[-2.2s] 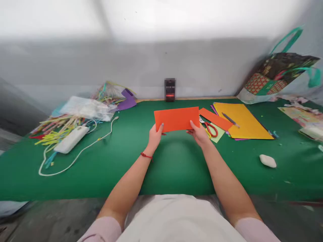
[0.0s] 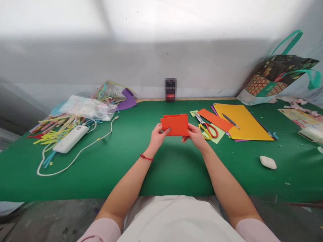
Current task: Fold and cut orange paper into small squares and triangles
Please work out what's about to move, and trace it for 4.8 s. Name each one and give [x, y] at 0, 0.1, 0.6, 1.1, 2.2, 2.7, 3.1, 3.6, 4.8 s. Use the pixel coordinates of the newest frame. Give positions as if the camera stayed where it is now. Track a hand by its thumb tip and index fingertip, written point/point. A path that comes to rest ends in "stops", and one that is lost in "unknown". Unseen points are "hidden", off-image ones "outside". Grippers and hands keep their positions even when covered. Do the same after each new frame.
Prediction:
folded orange paper sheet: [175, 125] [175, 125] [171, 125] [181, 126] [179, 135] stops
right hand: [183, 128]/[178, 126] [183, 129]/[178, 126] [180, 126]/[177, 125] [184, 124]/[189, 127] [180, 127]/[180, 126] stops

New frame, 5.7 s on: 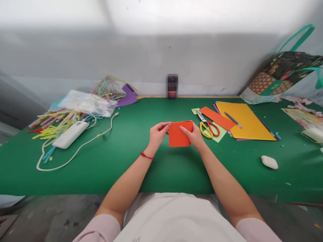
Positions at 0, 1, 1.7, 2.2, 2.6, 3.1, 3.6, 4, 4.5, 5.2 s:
left hand: [171, 125]/[171, 124] [171, 125]/[171, 124] [170, 125]/[171, 125] [170, 125]/[170, 125] [170, 125]/[170, 125] [170, 125]/[170, 125] [169, 125]/[170, 124] [170, 125]/[170, 124] [170, 125]/[170, 125] [168, 124]/[168, 118]

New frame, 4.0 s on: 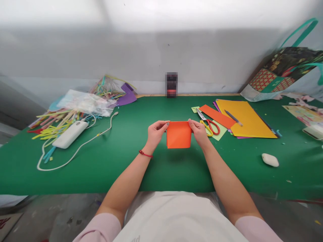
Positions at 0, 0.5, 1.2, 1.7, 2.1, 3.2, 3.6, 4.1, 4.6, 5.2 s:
left hand: [169, 124]/[169, 123] [169, 124]/[169, 124] [168, 123]/[167, 116] [168, 122]/[170, 123] [170, 124]/[168, 125] [170, 124]/[170, 124] [172, 126]/[173, 123] [170, 124]/[172, 123] [169, 123]/[169, 128] [171, 125]/[171, 127]
right hand: [189, 120]/[188, 129] [180, 127]/[178, 127] [181, 125]/[179, 125] [180, 127]/[176, 127] [179, 128]/[177, 128] stops

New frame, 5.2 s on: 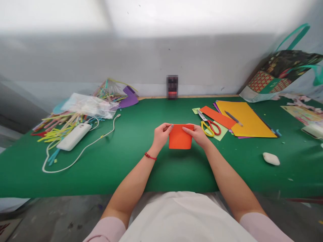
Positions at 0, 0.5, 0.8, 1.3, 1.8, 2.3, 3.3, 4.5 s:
right hand: [183, 128]/[181, 129] [183, 129]/[181, 129] [183, 128]/[181, 129] [183, 128]/[181, 128] [183, 128]/[180, 128] [182, 128]/[181, 129] [188, 123]/[186, 129] [186, 125]/[187, 136]

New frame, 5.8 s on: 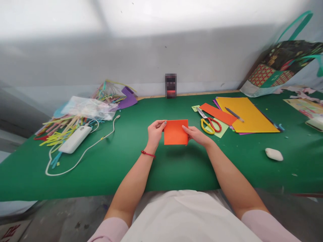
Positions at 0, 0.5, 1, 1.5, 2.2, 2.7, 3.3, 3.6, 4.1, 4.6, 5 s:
left hand: [167, 122]/[166, 122] [165, 121]/[165, 121] [162, 119]/[162, 120] [161, 119]/[161, 120] [162, 120]/[162, 120] [164, 121]/[165, 121] [170, 125]/[171, 118] [172, 126]/[173, 118] [168, 121]/[171, 125] [170, 124]/[171, 129] [171, 123]/[175, 123]
right hand: [181, 126]/[178, 134] [178, 129]/[177, 133] [180, 128]/[180, 136] [177, 131]/[179, 136] [176, 137]/[179, 140] [178, 134]/[178, 141] [180, 125]/[177, 128] stops

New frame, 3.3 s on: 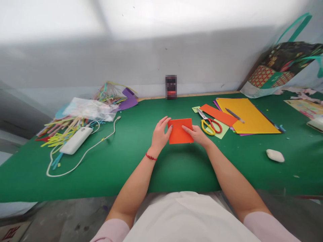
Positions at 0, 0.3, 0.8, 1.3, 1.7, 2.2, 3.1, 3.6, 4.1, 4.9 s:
left hand: [171, 126]/[172, 119] [173, 127]/[174, 119] [169, 122]/[172, 126] [170, 125]/[171, 130] [172, 124]/[175, 125] [172, 126]/[175, 124] [172, 124]/[172, 125] stops

